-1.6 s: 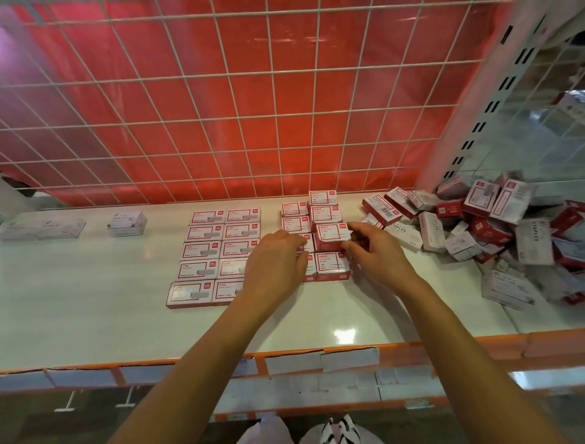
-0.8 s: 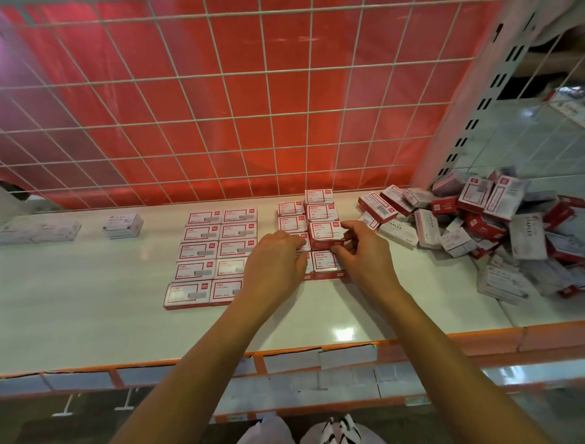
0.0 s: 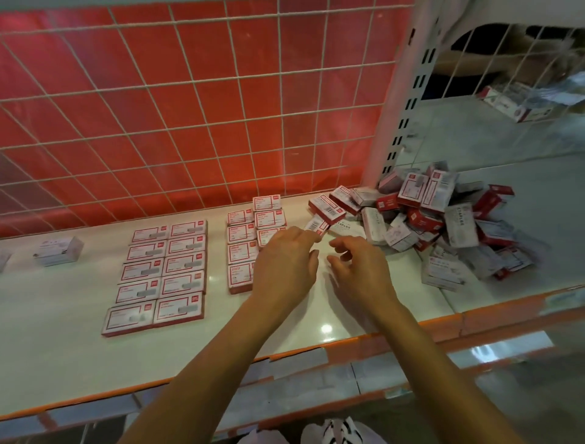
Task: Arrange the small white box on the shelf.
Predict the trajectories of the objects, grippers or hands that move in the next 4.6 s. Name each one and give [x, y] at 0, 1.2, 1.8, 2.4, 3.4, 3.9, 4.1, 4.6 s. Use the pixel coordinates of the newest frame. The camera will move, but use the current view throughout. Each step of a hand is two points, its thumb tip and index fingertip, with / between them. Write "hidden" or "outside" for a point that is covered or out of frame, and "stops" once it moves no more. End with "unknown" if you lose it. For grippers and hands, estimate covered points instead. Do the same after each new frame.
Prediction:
white staples box: [374, 225] hidden [362, 243] [308, 258] [110, 324] [107, 314] [99, 314] [43, 316]
small white box: [400, 236] [399, 235] [406, 232] [351, 239] [116, 295] [108, 288] [100, 287] [68, 279]
left hand: [318, 244]/[318, 224] [366, 236]/[386, 210] [362, 253]/[350, 225] [313, 270]/[295, 241] [124, 326]/[119, 289] [117, 316]/[109, 279] [108, 314]/[99, 281] [42, 324]/[33, 299]
right hand: [329, 254]/[329, 238] [389, 244]/[407, 227] [399, 240]/[413, 217] [360, 247]/[362, 218] [119, 318]/[121, 266] [120, 305]/[121, 265] [111, 304]/[109, 263] [73, 288]/[79, 259]

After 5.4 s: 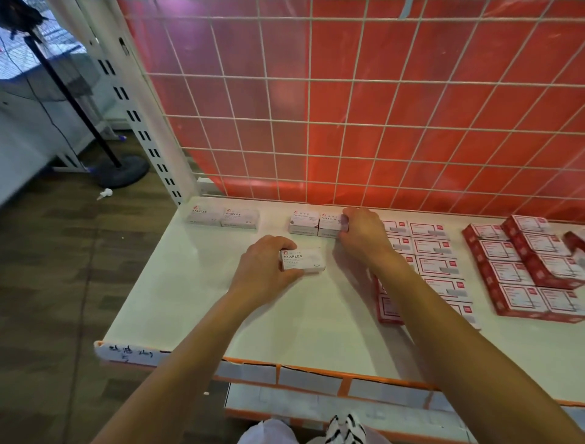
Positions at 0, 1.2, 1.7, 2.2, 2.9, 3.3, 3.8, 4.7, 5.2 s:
white staples box: [303, 260] [297, 254] [286, 246] [268, 250] [230, 257] [242, 245] [246, 236] stops
white staples box: [206, 215] [206, 215] [206, 215] [206, 215] [206, 215] [206, 215] [206, 215] [216, 215] [218, 215]
left hand: [302, 269]/[294, 245] [295, 260]/[288, 237] [283, 253]/[276, 234] [246, 267]/[244, 234] [199, 268]/[200, 246] [194, 256]/[195, 237] [195, 238]/[194, 214] [220, 221]/[221, 202] [222, 218]/[226, 199]
right hand: [345, 232]/[345, 229] [310, 232]/[313, 219] [313, 237]/[298, 214] [274, 259]/[269, 232] [226, 269]/[227, 243] [239, 254]/[242, 235] [244, 244]/[249, 225] [236, 236]/[249, 214] [239, 236]/[249, 215]

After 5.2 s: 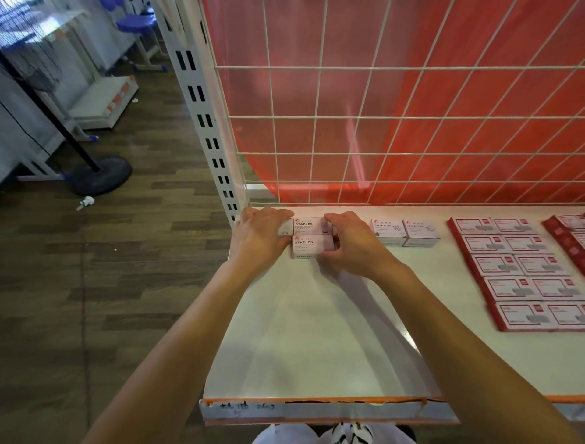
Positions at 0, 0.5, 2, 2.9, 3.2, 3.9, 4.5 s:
white staples box: [283, 227] [287, 227] [287, 228] [271, 230] stops
left hand: [292, 231]/[291, 209] [294, 230]/[294, 207] [295, 233]/[294, 213] [368, 263]/[366, 228] [470, 296]/[470, 254] outside outside
right hand: [317, 250]/[322, 225] [311, 251]/[322, 234] [319, 252]/[326, 228] [374, 268]/[379, 235] [470, 303]/[475, 264] outside outside

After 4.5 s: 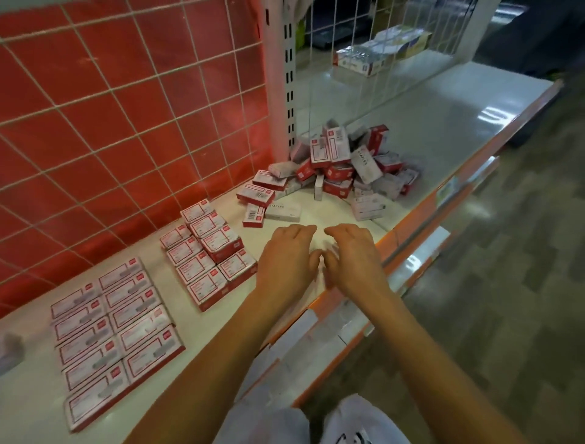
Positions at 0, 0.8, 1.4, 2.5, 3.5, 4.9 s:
white staples box: [283, 211] [300, 210] [312, 234] [185, 339] [70, 430] outside
small white box: [367, 207] [355, 207] [341, 216] [225, 300] [118, 377] outside
left hand: [318, 244]/[312, 218] [294, 214]/[292, 195] [319, 236]/[299, 218] [186, 365]/[164, 324] outside/[33, 424] outside
right hand: [327, 246]/[325, 223] [360, 214]/[354, 203] [347, 220]/[334, 200] [237, 310]/[221, 279] [128, 381]/[101, 350] outside

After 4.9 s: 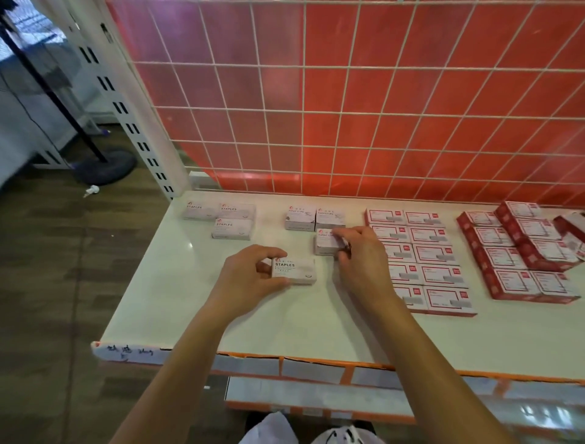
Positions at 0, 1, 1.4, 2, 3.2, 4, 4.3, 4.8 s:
white staples box: [294, 270] [288, 263] [268, 257] [199, 246] [192, 228] [194, 229] [194, 231] [200, 229]
left hand: [290, 282]/[286, 254] [284, 274]/[281, 247] [262, 265]/[261, 239] [193, 255]/[190, 230] [184, 236]/[184, 219] [185, 237]/[191, 197] [185, 240]/[191, 206] [187, 236]/[191, 220]
right hand: [342, 245]/[335, 225] [340, 245]/[338, 226] [305, 260]/[307, 237] [263, 262]/[265, 246] [249, 232]/[240, 227] [234, 240]/[242, 197] [232, 246]/[239, 207] [249, 231]/[250, 211]

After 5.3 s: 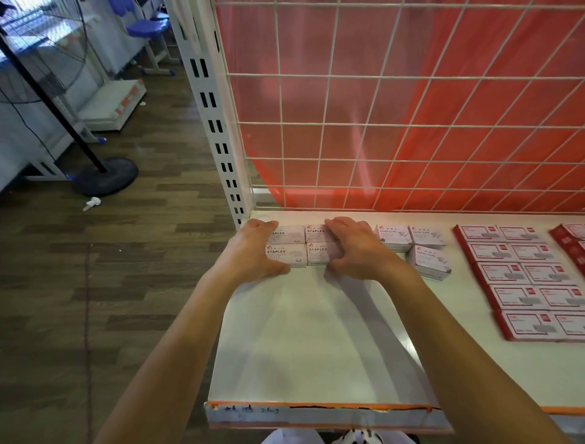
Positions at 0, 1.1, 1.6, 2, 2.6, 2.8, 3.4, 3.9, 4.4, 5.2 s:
small white box: [429, 262] [429, 262] [429, 262] [429, 262] [429, 262] [429, 262] [429, 262] [429, 262] [419, 256] [422, 260]
left hand: [289, 267]/[275, 216] [287, 266]/[281, 216] [275, 257]/[270, 243] [278, 257]/[274, 241] [280, 260]/[273, 221] [288, 262]/[281, 211] [299, 266]/[291, 228] [335, 264]/[324, 213] [399, 262]/[400, 228] [401, 249]/[397, 215]
right hand: [328, 265]/[324, 221] [342, 257]/[337, 252] [339, 257]/[337, 249] [342, 254]/[339, 249] [344, 258]/[336, 247] [328, 261]/[330, 221] [320, 260]/[320, 228] [342, 261]/[339, 226] [422, 256]/[415, 237] [429, 268]/[427, 226]

